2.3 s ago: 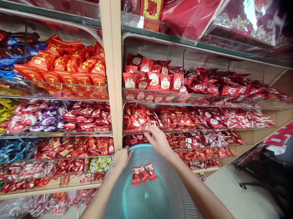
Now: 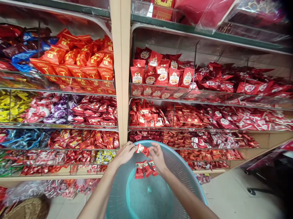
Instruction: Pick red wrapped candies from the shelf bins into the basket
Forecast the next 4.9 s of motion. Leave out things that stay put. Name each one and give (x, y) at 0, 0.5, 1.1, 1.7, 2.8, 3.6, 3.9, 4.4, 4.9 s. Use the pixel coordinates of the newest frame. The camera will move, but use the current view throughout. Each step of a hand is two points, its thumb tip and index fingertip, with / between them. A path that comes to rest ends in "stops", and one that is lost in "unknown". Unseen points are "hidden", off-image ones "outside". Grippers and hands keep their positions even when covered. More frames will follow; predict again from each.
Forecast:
red wrapped candy: (143, 150) (140, 150) (139, 152) (139, 154) (146, 167) stops
red wrapped candy: hidden hidden hidden hidden hidden (144, 112) (153, 108) (157, 142) (157, 150)
right hand: (150, 147)/(152, 144) (144, 154)/(144, 158) (145, 153)/(145, 149) (141, 155)/(142, 156) (145, 163)/(152, 167) (143, 112)/(147, 113) (152, 109)/(154, 110) (157, 138)/(155, 138) (157, 143)/(152, 148)

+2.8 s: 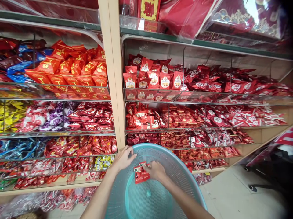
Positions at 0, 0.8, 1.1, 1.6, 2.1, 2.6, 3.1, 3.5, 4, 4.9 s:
red wrapped candy: hidden (139, 115) (148, 112) (153, 144) (154, 152) (152, 154) (151, 161) (150, 165) stops
right hand: (143, 166)/(151, 170) (139, 115)/(143, 116) (147, 112)/(149, 112) (153, 141)/(152, 140) (154, 146)/(149, 150) (151, 152)/(148, 154) unknown

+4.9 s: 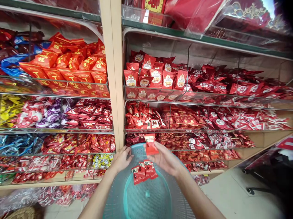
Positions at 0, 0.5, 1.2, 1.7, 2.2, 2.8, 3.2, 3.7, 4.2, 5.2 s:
red wrapped candy: (151, 145) (148, 158) (143, 166) (136, 169) (140, 165) (137, 168) stops
red wrapped candy: hidden hidden hidden hidden hidden hidden hidden (143, 122) (149, 149) (147, 156)
right hand: (155, 142)/(148, 142) (149, 155)/(145, 156) (143, 161)/(143, 165) (134, 168)/(137, 167) (139, 161)/(143, 163) (138, 161)/(138, 157) (137, 123)/(141, 118) (141, 120)/(143, 116) (152, 145)/(147, 148) (148, 159)/(147, 155)

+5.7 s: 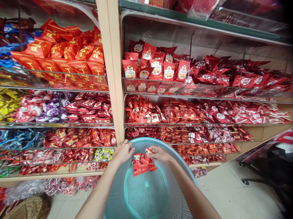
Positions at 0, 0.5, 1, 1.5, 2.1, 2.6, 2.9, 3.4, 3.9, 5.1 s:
red wrapped candy: (147, 154) (143, 158) (142, 160) (142, 160) (142, 160) (142, 160) (142, 160) hidden hidden hidden
red wrapped candy: hidden hidden hidden hidden (142, 116) (147, 130) (153, 149) (149, 148) (150, 151) (158, 163)
right hand: (147, 156)/(149, 153) (143, 155)/(141, 152) (145, 123)/(142, 122) (143, 120)/(139, 116) (142, 119)/(141, 119) (153, 127)/(154, 128) (156, 145)/(155, 145) (155, 150)/(155, 149) (154, 150)/(154, 149) (161, 162)/(160, 161)

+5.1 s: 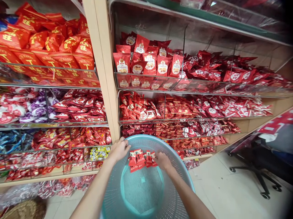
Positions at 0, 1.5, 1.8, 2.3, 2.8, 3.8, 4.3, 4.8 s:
red wrapped candy: hidden hidden (136, 108) (140, 109) (149, 150) (145, 154) stops
right hand: (156, 158)/(156, 156) (131, 109)/(138, 104) (133, 111)/(139, 104) (144, 110)/(143, 110) (148, 151)/(150, 148) (143, 151)/(145, 145) (130, 116)/(134, 114) (141, 106)/(142, 110)

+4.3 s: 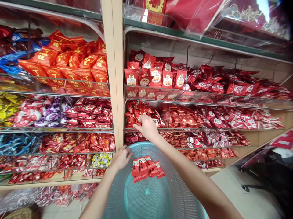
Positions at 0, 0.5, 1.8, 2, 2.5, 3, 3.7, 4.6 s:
red wrapped candy: hidden (145, 118) (155, 167) (157, 167) (157, 167) (157, 167) hidden hidden
red wrapped candy: hidden hidden hidden hidden hidden (145, 137) (152, 158) (147, 158)
right hand: (136, 124)/(140, 122) (147, 114)/(147, 118) (152, 163)/(156, 164) (146, 132)/(146, 132) (134, 123)/(134, 122) (147, 137)/(146, 130) (152, 156)/(153, 156) (160, 177)/(152, 158)

